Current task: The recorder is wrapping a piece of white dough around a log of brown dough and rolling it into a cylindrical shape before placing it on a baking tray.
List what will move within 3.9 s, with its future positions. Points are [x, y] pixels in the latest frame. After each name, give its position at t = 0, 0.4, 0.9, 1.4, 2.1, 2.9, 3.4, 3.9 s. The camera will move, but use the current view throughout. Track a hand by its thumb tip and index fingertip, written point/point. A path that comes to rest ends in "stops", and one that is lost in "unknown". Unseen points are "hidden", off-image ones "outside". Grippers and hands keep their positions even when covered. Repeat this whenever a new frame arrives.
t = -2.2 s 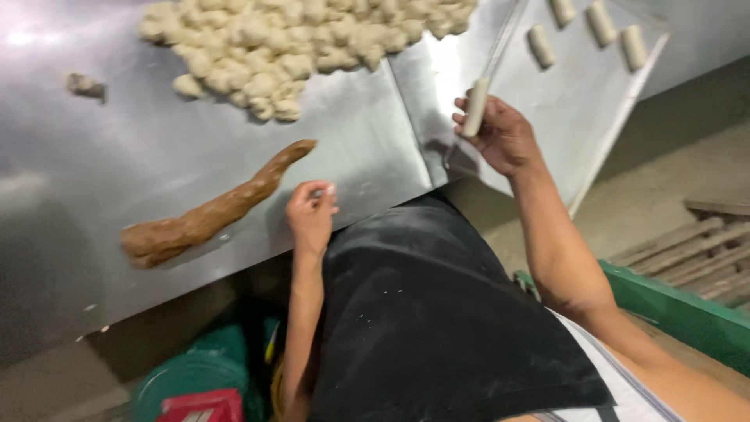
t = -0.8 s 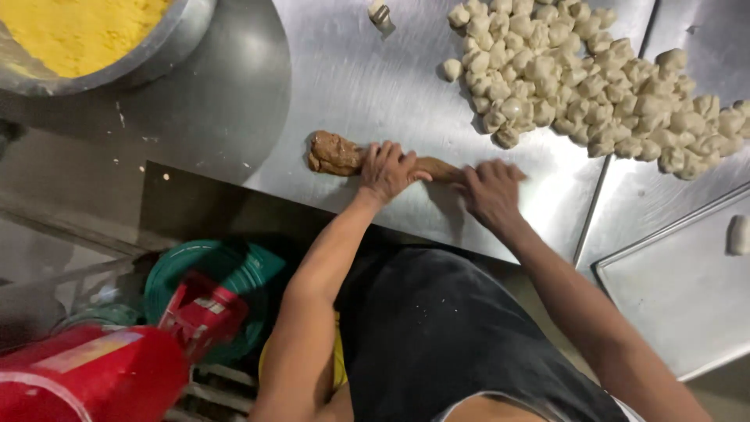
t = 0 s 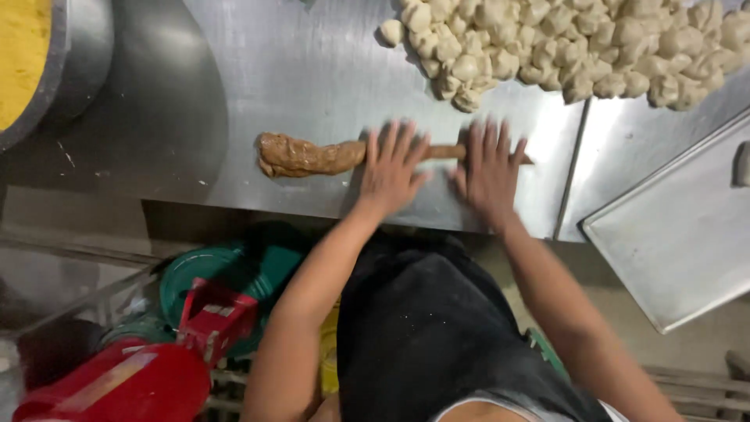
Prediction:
long brown dough log: [381, 152] [401, 181] [414, 190] [431, 200] [437, 187] stops
white dough piece: [391, 32] [391, 32] [391, 32] [382, 60] [393, 212] [540, 202] [539, 195] hidden
left hand: [429, 174]/[428, 134] [492, 150]/[479, 108] [464, 192]/[465, 181] [385, 69]/[381, 53] [394, 216]/[389, 206] [547, 209]/[543, 199] [523, 222]/[543, 206] [516, 191]/[515, 186]
right hand: [450, 167]/[477, 126] [495, 146]/[513, 109] [537, 210]/[539, 193] [561, 186]/[564, 174] [579, 188]/[584, 178] [559, 215]/[561, 204] [558, 208]/[559, 205] [535, 162]/[568, 120]

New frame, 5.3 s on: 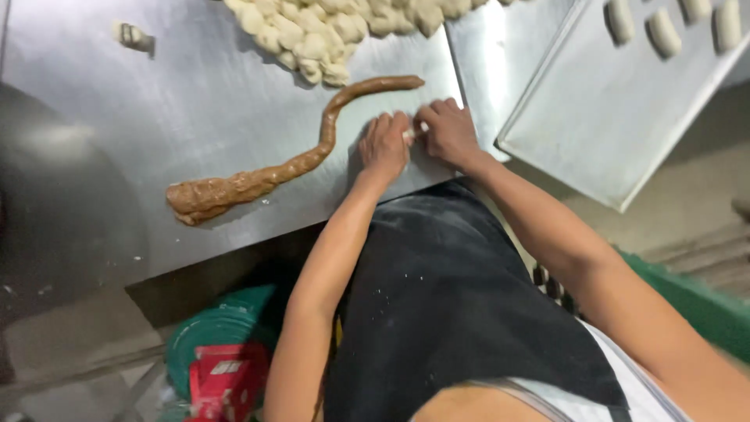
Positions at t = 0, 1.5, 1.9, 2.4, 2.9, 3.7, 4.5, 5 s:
long brown dough log: [302, 163] [302, 163] [302, 163] [302, 163] [302, 163] [302, 163] [302, 163] [295, 181]
metal baking tray: [621, 76] [621, 76] [621, 76] [621, 76] [621, 76] [613, 101] [589, 78] [589, 78]
white dough piece: [411, 134] [438, 116] [603, 137] [664, 94] [701, 98] [663, 80] stops
left hand: [412, 147]/[409, 134] [373, 182]/[365, 177] [376, 180]/[371, 177] [381, 177]/[374, 175] [379, 171]/[376, 169] [496, 171]/[476, 157] [323, 72]/[318, 59] [230, 179]/[226, 163]
right hand: [421, 137]/[416, 131] [440, 131]/[439, 113] [601, 140]/[611, 126] [634, 99]/[664, 80] [659, 112]/[691, 95] [627, 169]/[602, 183] [532, 150]/[546, 136] [387, 116]/[381, 102]

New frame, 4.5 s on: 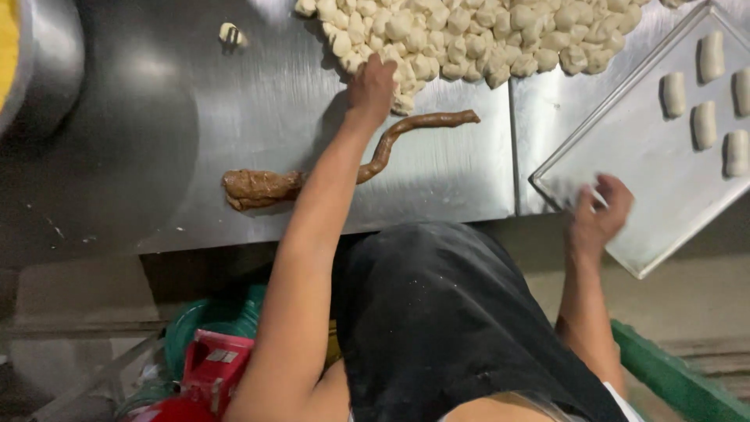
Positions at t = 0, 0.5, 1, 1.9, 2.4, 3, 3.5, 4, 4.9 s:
long brown dough log: [363, 173] [346, 178] [357, 157] stops
white dough piece: hidden [303, 159] [302, 225] [405, 141] [477, 139] [484, 132] [477, 141] [469, 132] [473, 120]
left hand: [394, 82]/[393, 71] [297, 165]/[295, 150] [301, 231]/[294, 220] [410, 152]/[416, 136] [479, 135]/[475, 131] [460, 152]/[471, 141] [458, 141]/[458, 144] [468, 133]/[464, 119] [461, 142]/[468, 121]
right hand: [586, 188]/[602, 177] [448, 133]/[446, 118] [479, 111]/[481, 105] [423, 156]/[426, 142] [484, 137]/[493, 134] [488, 131]/[488, 119] [460, 109]/[476, 66] [489, 137]/[482, 119] [476, 147]/[473, 115]

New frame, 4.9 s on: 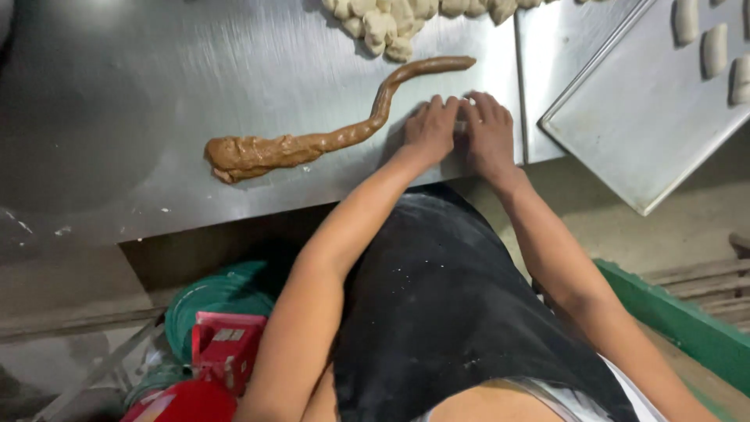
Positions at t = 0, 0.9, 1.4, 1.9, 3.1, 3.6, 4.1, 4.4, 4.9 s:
long brown dough log: [349, 135] [349, 135] [349, 135] [349, 135] [343, 156] [349, 146] stops
white dough piece: [463, 108] [461, 135] [640, 113] [673, 81] [669, 66] stops
white dough piece: hidden hidden hidden hidden [300, 210] [322, 162] [443, 141] [463, 127] [460, 131]
left hand: [448, 130]/[455, 107] [297, 182]/[293, 180] [376, 157]/[371, 154] [381, 152]/[374, 150] [303, 214]/[289, 201] [322, 163]/[320, 154] [439, 149]/[444, 126] [467, 124]/[453, 110] [454, 144]/[462, 129]
right hand: [465, 135]/[461, 102] [451, 162]/[477, 129] [634, 117]/[610, 105] [646, 101]/[662, 85] [448, 94]/[447, 86] [485, 107]/[481, 84] [454, 141]/[455, 122] [479, 132]/[479, 120] [473, 123]/[482, 120]

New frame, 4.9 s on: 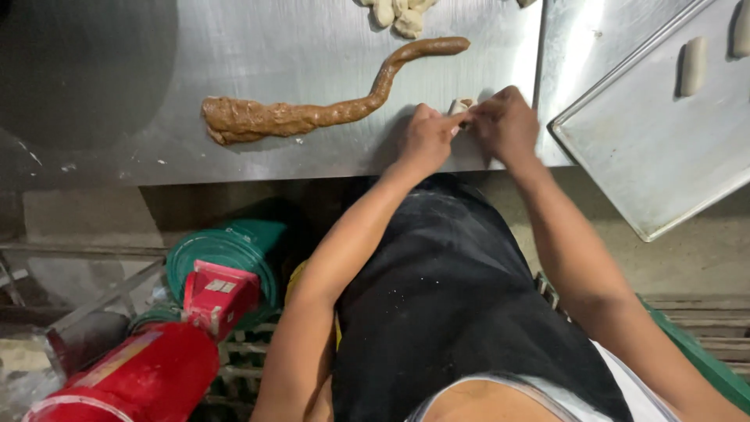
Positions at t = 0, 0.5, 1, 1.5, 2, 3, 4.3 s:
long brown dough log: [346, 111] [346, 111] [346, 111] [346, 111] [346, 111] [346, 111] [317, 132]
white dough piece: [462, 113] [458, 134] [469, 117] [469, 118] [426, 133] [511, 137] [710, 125]
left hand: [453, 126]/[464, 111] [435, 128]/[436, 128] [470, 103]/[467, 96] [460, 116]/[461, 98] [422, 136]/[421, 121] outside [271, 196]/[262, 181]
right hand: [476, 107]/[486, 104] [447, 77]/[476, 25] [479, 105]/[483, 94] [487, 112]/[476, 100] [446, 159]/[453, 125] [523, 134]/[520, 121] [416, 86]/[415, 72]

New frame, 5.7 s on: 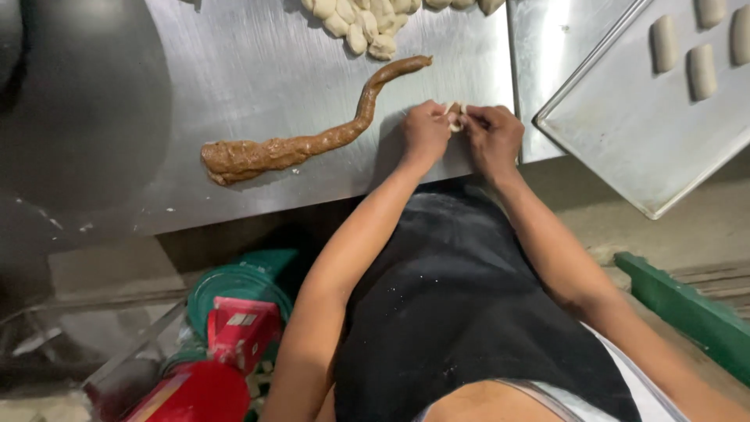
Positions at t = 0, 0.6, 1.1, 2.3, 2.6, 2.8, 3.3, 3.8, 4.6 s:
white dough piece: [455, 116] [446, 113] [439, 111] [441, 107] [428, 111] [434, 102] [441, 98] [448, 93] [626, 139]
left hand: [454, 114]/[447, 115] [422, 124]/[420, 113] [435, 116]/[433, 113] [441, 109]/[442, 92] [428, 115]/[425, 97] [421, 115]/[423, 95] [403, 143]/[396, 123] [334, 114]/[323, 111] [281, 52]/[272, 49]
right hand: [466, 115]/[471, 107] [435, 86]/[448, 40] [435, 101]/[444, 68] [462, 106]/[447, 97] [449, 107]/[433, 98] [441, 108]/[438, 91] [442, 146]/[438, 116] [439, 87]/[485, 51] [638, 142]/[640, 124]

